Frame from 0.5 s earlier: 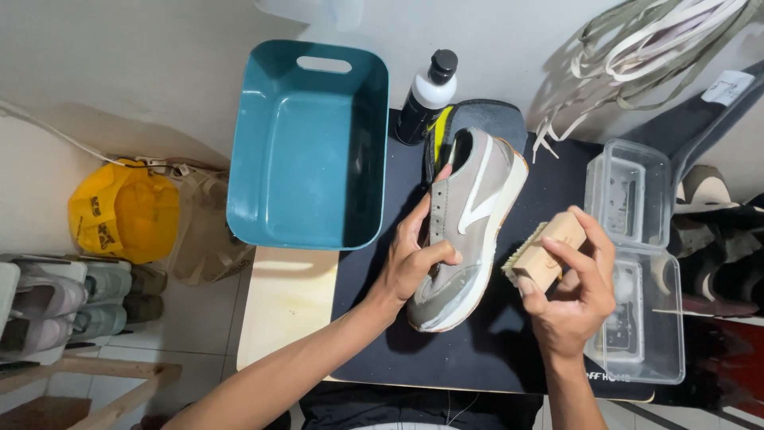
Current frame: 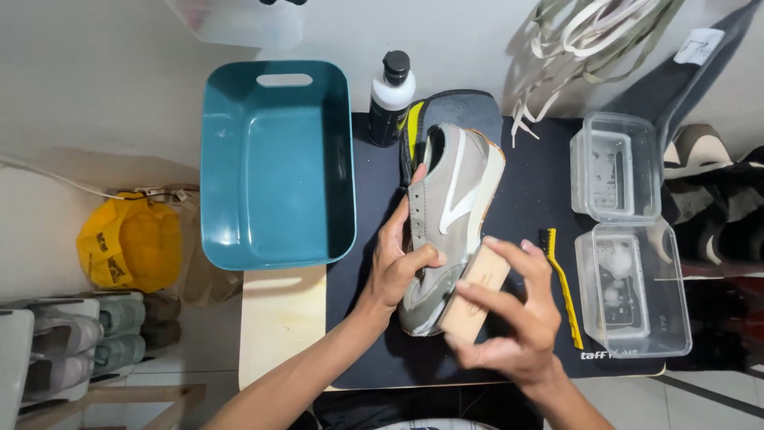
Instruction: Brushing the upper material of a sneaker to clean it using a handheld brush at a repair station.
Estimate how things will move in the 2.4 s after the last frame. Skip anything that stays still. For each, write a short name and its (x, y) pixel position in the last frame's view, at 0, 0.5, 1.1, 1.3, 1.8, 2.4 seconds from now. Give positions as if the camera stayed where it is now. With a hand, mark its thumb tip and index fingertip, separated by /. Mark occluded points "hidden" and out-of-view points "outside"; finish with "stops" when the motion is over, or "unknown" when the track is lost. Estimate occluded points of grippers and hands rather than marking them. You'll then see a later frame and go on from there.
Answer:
grey and white sneaker: (450, 225) (457, 229) (452, 230) (452, 233) stops
wooden block brush: (475, 294) (446, 356) (463, 335) (510, 261) (508, 258) (452, 360)
left hand: (438, 257)/(427, 166) (447, 260)/(429, 170) (447, 257)/(427, 171) (449, 258)/(423, 171) (457, 269)/(432, 178) (451, 271)/(431, 180)
right hand: (446, 331)/(463, 286) (443, 420)/(425, 352) (444, 394)/(444, 328) (471, 286)/(504, 252) (470, 286)/(500, 248) (437, 412)/(434, 361)

